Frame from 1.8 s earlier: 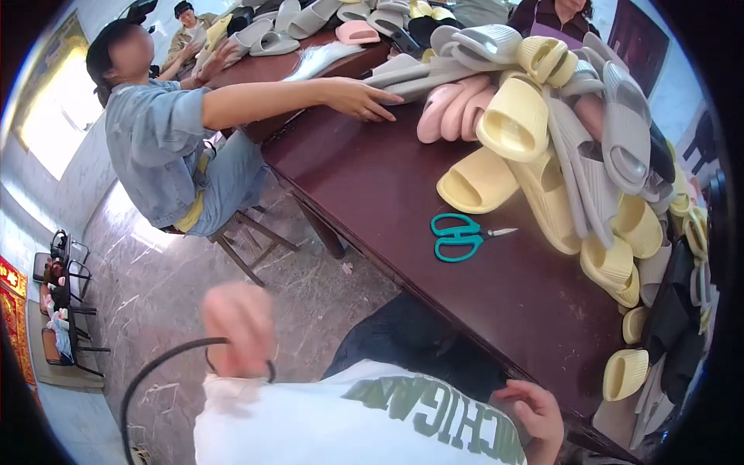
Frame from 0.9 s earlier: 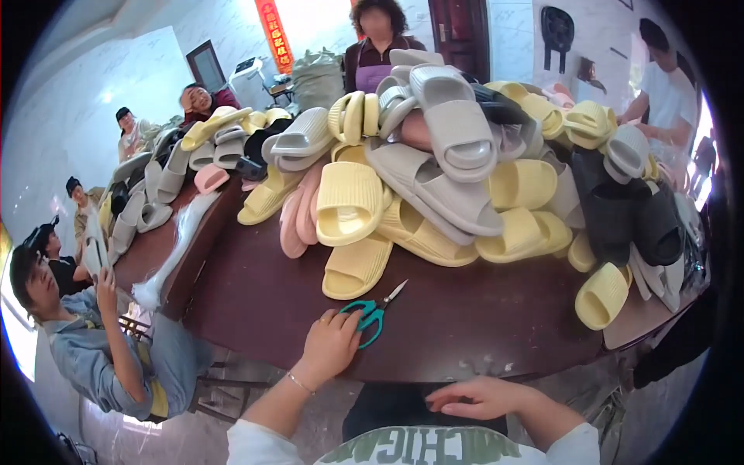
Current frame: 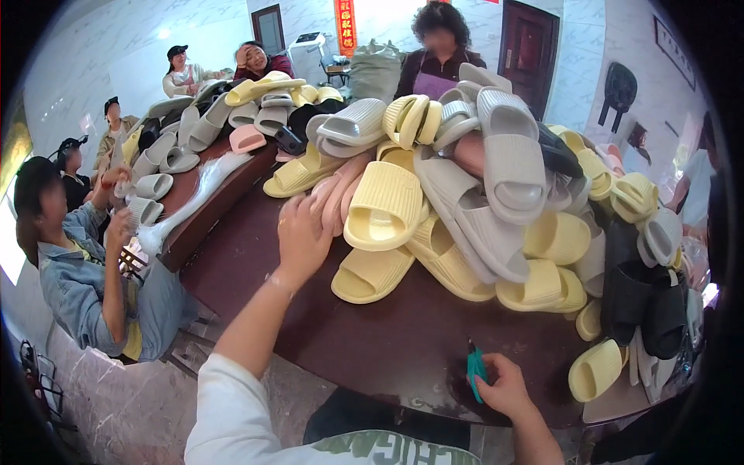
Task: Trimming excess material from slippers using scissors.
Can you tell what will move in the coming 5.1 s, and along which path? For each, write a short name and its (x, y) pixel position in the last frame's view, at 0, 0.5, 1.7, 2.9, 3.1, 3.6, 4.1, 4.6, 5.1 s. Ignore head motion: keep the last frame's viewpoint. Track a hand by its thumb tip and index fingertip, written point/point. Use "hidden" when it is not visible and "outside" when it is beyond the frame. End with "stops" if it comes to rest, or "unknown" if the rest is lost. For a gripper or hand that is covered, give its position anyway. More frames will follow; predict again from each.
teal-handled scissors: (475, 369) (469, 370) (501, 351) stops
nested pair of pink slippers: (346, 193) (352, 198) (327, 281) (341, 314) (344, 316) (431, 316) (448, 334) (451, 341) (457, 341)
nested pair of pink slippers: (325, 193) (333, 185) (271, 284) (235, 254) stops
left hand: (332, 224)/(321, 204) (337, 207)/(325, 186) (314, 381)/(301, 359) (344, 398)/(328, 316) (326, 375)/(320, 315) (389, 367)/(386, 337) (405, 313)/(409, 305) (396, 323)/(409, 308) (372, 312)/(368, 310)
right hand: (469, 380)/(479, 360) (465, 383)/(471, 362) (313, 319)/(339, 294) (352, 398)/(357, 345) (366, 403)/(360, 355) (452, 339)/(403, 331) (451, 350)/(413, 370) (456, 349)/(414, 383) (474, 355)/(427, 355)

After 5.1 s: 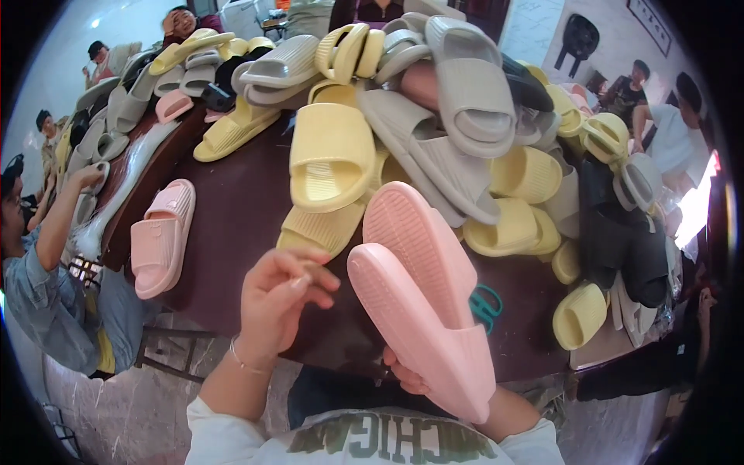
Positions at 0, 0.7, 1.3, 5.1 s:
nested pair of pink slippers: (424, 300) (360, 285) (352, 333) (358, 306)
left hand: (315, 282)/(310, 280) (296, 325)/(324, 303) (245, 335)/(247, 310) unknown
right hand: (448, 314)/(392, 321) (403, 327)/(401, 302) (440, 301)/(444, 267) unknown

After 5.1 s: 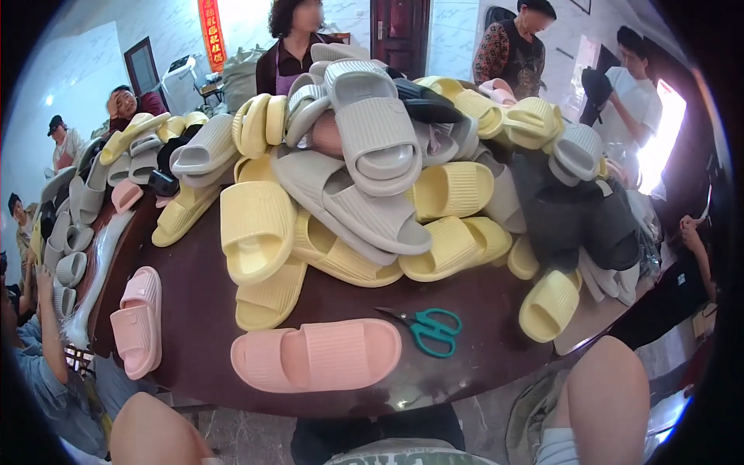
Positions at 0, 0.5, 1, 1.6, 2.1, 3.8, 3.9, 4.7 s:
teal-handled scissors: (427, 329) (427, 329) (427, 329) (445, 339) (426, 386) (409, 380) (409, 379) (403, 387)
nested pair of pink slippers: (316, 356) (316, 356) (316, 356) (319, 378) (255, 367) (255, 368) (255, 367) (188, 336)

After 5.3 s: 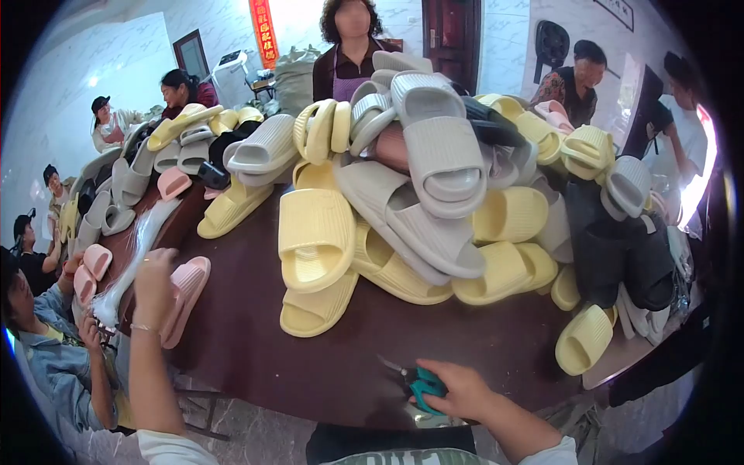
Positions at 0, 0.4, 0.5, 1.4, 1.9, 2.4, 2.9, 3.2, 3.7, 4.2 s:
teal-handled scissors: (421, 384) (489, 286) (485, 276) (431, 356) (484, 243) (452, 264) (457, 275) (449, 288) (412, 334) hidden
nested pair of gray slippers: (407, 227) (407, 227) (408, 218) (408, 270) (365, 324) (352, 299) (339, 288) (342, 319) (300, 356) (288, 358)
nested pair of gray slippers: (439, 144) (439, 144) (439, 144) (439, 144) (439, 144) (411, 232) (415, 262) (412, 273) (368, 322) (375, 363)
left hand: (178, 273)/(175, 257) (390, 277)/(411, 251) (400, 260)/(422, 232) (399, 272)/(380, 257) (340, 338)/(345, 315) (325, 333)/(335, 301) (302, 285)/(328, 272) (313, 306)/(343, 300) (292, 348)/(327, 331) (274, 346)/(289, 316)
right hand: (421, 399)/(421, 364) (485, 303)/(497, 269) (485, 292)/(496, 261) (428, 362)/(429, 326) (470, 241)/(492, 227) (437, 266)/(449, 248) (443, 272)/(456, 258) (434, 287)/(448, 271) (401, 339)/(412, 305) (369, 359)/(359, 336)

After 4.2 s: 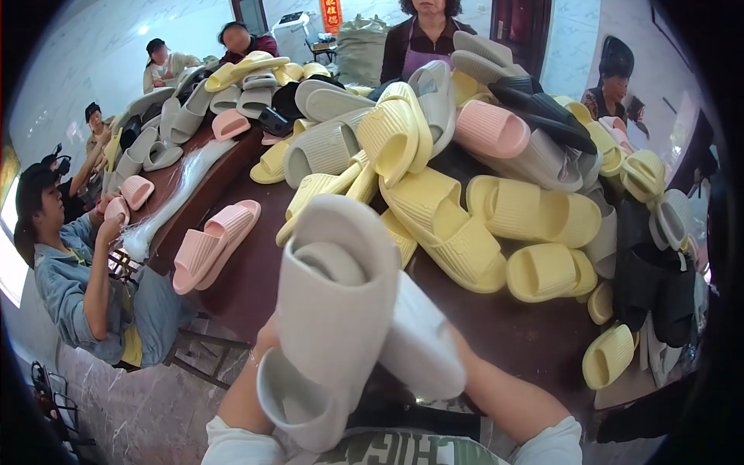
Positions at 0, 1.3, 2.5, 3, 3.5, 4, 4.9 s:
teal-handled scissors: hidden (486, 285) (378, 330) (353, 323) (287, 312) (453, 300) (481, 282)
nested pair of gray slippers: (325, 320) hidden (257, 278) (237, 270) (226, 243) stops
nested pair of gray slippers: (418, 337) (454, 279) (338, 299) (307, 300) (262, 272) (269, 269) (269, 269)
left hand: (316, 305)/(333, 275) (256, 233)/(270, 233) (240, 244)/(246, 233) (257, 320)/(243, 295) (242, 333)/(229, 314) (366, 340)/(367, 309) (428, 208)/(390, 184)
right hand: (408, 331)/(398, 307) (476, 306)/(508, 250) (361, 348)/(373, 292) (354, 331)/(354, 291) (288, 324)/(295, 285) (436, 301)/(454, 269) (469, 296)/(486, 264)

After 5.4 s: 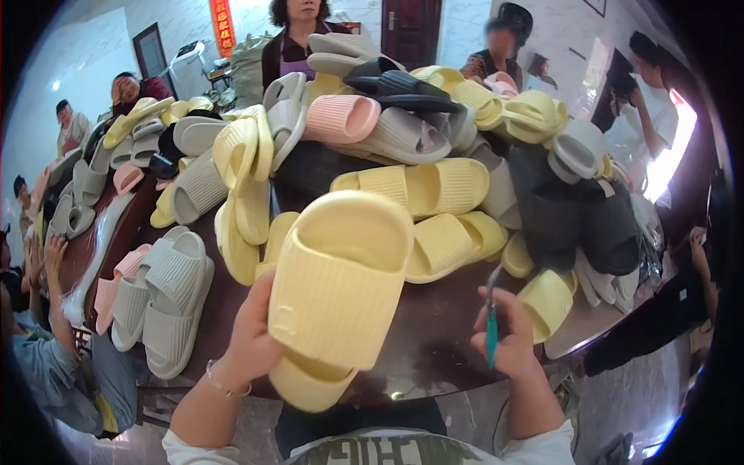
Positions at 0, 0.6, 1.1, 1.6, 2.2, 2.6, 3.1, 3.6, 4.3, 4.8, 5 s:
teal-handled scissors: (492, 322) (476, 342) (476, 347) (478, 346) (467, 353) (470, 353) (447, 353) (480, 334) (451, 347) (454, 353) (444, 358)
nested pair of yellow slippers: (337, 296) (369, 348) (368, 347) (366, 351) (360, 356) (358, 356) (344, 354) (360, 367) (342, 273) (321, 328) (299, 344)
left hand: (307, 323)/(295, 269) (320, 353)/(326, 308) (304, 352)/(319, 315) (301, 352)/(324, 316) (305, 355)/(312, 312) (307, 356)/(311, 309) (308, 358)/(307, 311) (309, 372)/(327, 328) (343, 343)/(325, 280) (292, 364)/(283, 290) (280, 380)/(273, 307)
right hand: (467, 342)/(488, 281) (452, 364)/(479, 300) (463, 368)/(480, 316) (467, 367)/(477, 320) (448, 376)/(471, 320) (451, 371)/(474, 321) (422, 377)/(452, 319) (445, 366)/(468, 307) (427, 348)/(457, 323) (432, 367)/(445, 327) (427, 372)/(444, 320)

